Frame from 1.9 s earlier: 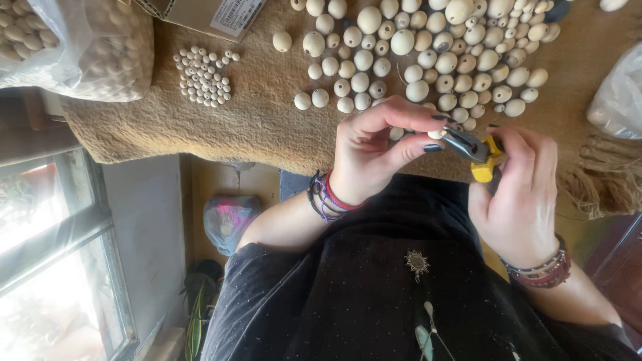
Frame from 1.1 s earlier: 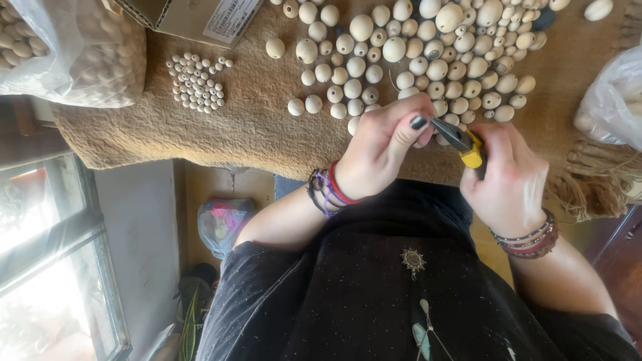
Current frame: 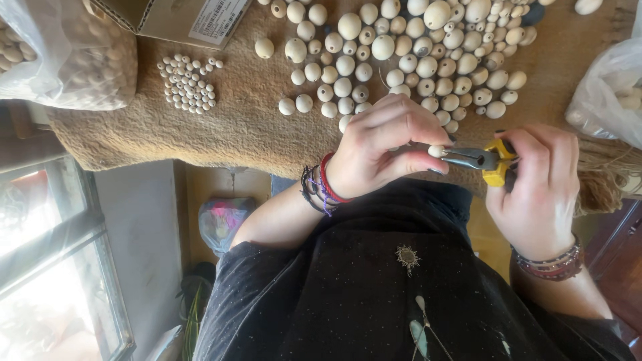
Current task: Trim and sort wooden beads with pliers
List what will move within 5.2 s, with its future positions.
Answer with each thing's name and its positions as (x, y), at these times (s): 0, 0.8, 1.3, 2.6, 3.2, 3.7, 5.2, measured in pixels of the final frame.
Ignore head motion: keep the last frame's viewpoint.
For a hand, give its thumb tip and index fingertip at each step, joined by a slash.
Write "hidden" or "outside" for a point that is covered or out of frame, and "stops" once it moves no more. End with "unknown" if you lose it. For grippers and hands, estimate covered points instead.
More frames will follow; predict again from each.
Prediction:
yellow-handled needle-nose pliers: (492, 161) (472, 153) (476, 149) (447, 108) (456, 98) (532, 110) (530, 120)
small wooden bead: (436, 150) (410, 126) (417, 125) (206, 103) hidden hidden hidden
left hand: (444, 169)/(445, 142) (417, 143)/(416, 120) (427, 139)/(422, 115) (216, 100)/(202, 98) (50, 56)/outside (382, 63)/(390, 46) (465, 43)/(461, 66)
right hand: (500, 147)/(508, 133) (473, 164)/(463, 141) (494, 157)/(492, 133) (446, 134)/(427, 116) (447, 122)/(438, 106) (499, 139)/(495, 115) (514, 144)/(504, 122)

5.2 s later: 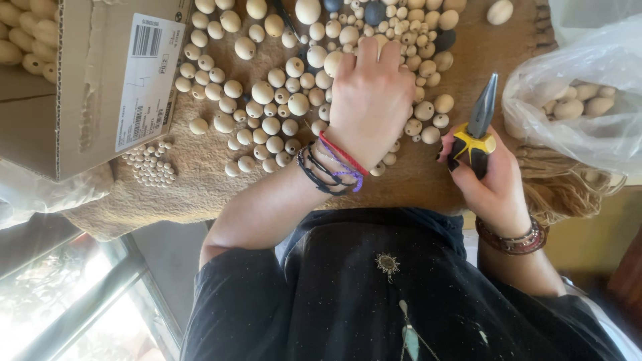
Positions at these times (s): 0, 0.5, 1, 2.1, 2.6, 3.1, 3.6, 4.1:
yellow-handled needle-nose pliers: (473, 141) (469, 150) (446, 170) (432, 176) (435, 154) (404, 149) (383, 144) (403, 150)
small wooden bead: hidden hidden (345, 177) (323, 200) (299, 196) (298, 182) hidden hidden
left hand: (389, 76)/(390, 100) (396, 96)/(405, 99) (338, 185)/(349, 169) (312, 207)/(335, 190) (279, 192)/(317, 207) (305, 193)/(298, 176) (97, 184)/(56, 179) (78, 199)/(74, 190)
right hand: (462, 167)/(447, 147) (461, 175)/(445, 158) (450, 175)/(445, 158) (473, 184)/(441, 170) (463, 179)/(434, 144) (411, 176)/(390, 139) (370, 171)/(350, 153) (385, 174)/(370, 151)

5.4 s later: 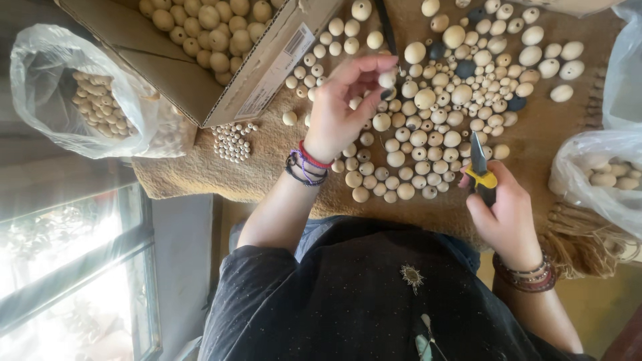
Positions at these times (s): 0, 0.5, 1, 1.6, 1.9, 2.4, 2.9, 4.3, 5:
yellow-handled needle-nose pliers: (481, 178) (493, 178) (511, 160) (523, 135) (542, 118) (500, 91) stops
tiny wooden bead: hidden hidden hidden (437, 121) (412, 95) hidden hidden hidden hidden
left hand: (383, 90)/(389, 63) (398, 64)/(403, 61) (397, 69)/(393, 66) (433, 129)/(436, 114) (404, 102)/(420, 93) (387, 71)/(400, 68) (374, 98)/(385, 79) (362, 98)/(392, 88) (363, 100)/(392, 89)
right hand: (478, 196)/(466, 183) (483, 198)/(473, 183) (492, 188)/(501, 157) (501, 169)/(538, 132) (503, 155)/(508, 123) (453, 62)/(446, 63) (432, 68)/(431, 61) (426, 30)/(410, 28) (449, 112)/(452, 93)

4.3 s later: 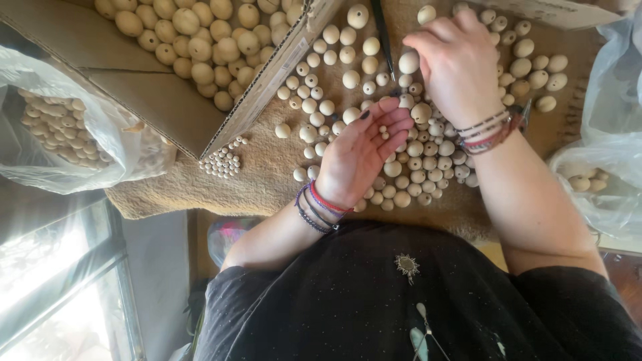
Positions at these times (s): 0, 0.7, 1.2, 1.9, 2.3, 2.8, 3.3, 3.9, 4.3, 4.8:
handful of tiny wooden beads: (384, 132) (387, 134) (393, 142) (367, 142) (376, 140) (392, 148) (332, 128) (340, 132) (344, 133) (377, 141)
tiny wooden bead: hidden (461, 133) (432, 140) hidden hidden hidden hidden hidden hidden hidden
tiny wooden bead: hidden hidden hidden hidden (441, 128) (436, 150) hidden hidden hidden hidden
left hand: (367, 116)/(396, 104) (370, 119)/(398, 107) (378, 128)/(408, 115) (346, 128)/(372, 119) (354, 127)/(381, 117) (372, 134)/(405, 121) (311, 117)/(332, 102) (324, 118)/(346, 106) (326, 121)/(351, 107) (364, 126)/(390, 114)
right hand: (426, 41)/(410, 39) (465, 140)/(469, 122) (449, 148)/(444, 138) (408, 93)/(401, 84) (441, 131)/(445, 121) (438, 149)/(433, 143) (395, 137)/(399, 132) (381, 131)/(385, 127) (398, 132)/(395, 130) (444, 175)/(443, 161)

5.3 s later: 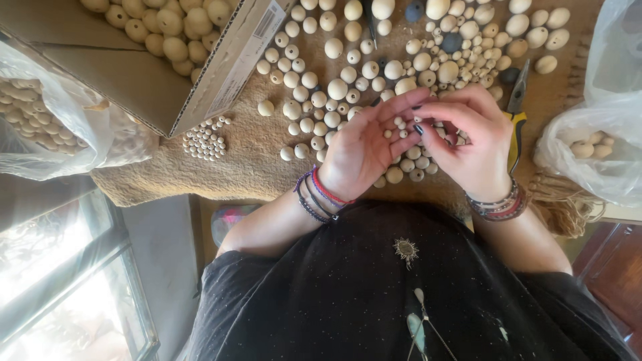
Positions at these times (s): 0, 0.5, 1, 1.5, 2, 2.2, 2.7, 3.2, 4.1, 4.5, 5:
handful of tiny wooden beads: (396, 128) (359, 102) (366, 104) (370, 106) (382, 114) (380, 116) (403, 122) (384, 113) (373, 113) (385, 115) (385, 118)
tiny wooden bead: hidden hidden hidden hidden hidden hidden hidden hidden (439, 38) (460, 122) (464, 116)
left hand: (373, 102)/(416, 92) (333, 84)/(363, 76) (346, 85)/(373, 79) (350, 87)/(377, 82) (361, 96)/(390, 87) (362, 98)/(391, 89) (386, 102)/(421, 94) (369, 97)/(397, 90) (356, 97)/(391, 89) (368, 99)/(405, 90) (369, 102)/(405, 93)
right hand: (420, 118)/(419, 106) (484, 88)/(478, 88) (467, 101)/(452, 87) (454, 114)/(460, 108) (491, 152)/(472, 143) (488, 144)/(466, 147) (488, 107)/(475, 92) (467, 35)/(454, 35) (439, 34)/(447, 32) (457, 130)/(468, 115) (470, 120)/(470, 110)

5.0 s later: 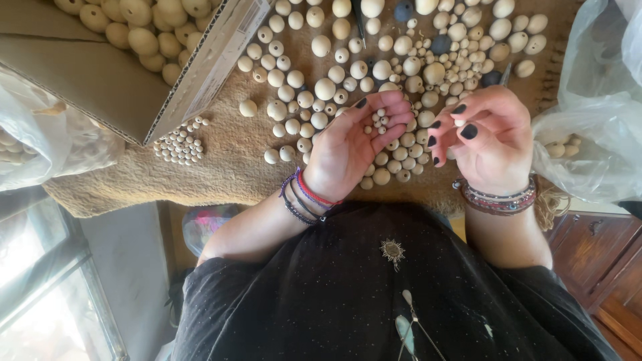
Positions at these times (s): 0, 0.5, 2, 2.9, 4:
handful of tiny wooden beads: (378, 121) (377, 123) (149, 150) hidden hidden
tiny wooden bead: (459, 121) (408, 123) hidden hidden hidden
left hand: (362, 105)/(398, 96) (355, 98)/(397, 91) (118, 173)/(137, 134) (207, 115)/(188, 110) (318, 159)/(299, 125)
right hand: (465, 125)/(466, 115) (410, 121)/(413, 111) (377, 132)/(382, 99) (392, 138)/(404, 104) (366, 151)/(362, 138)

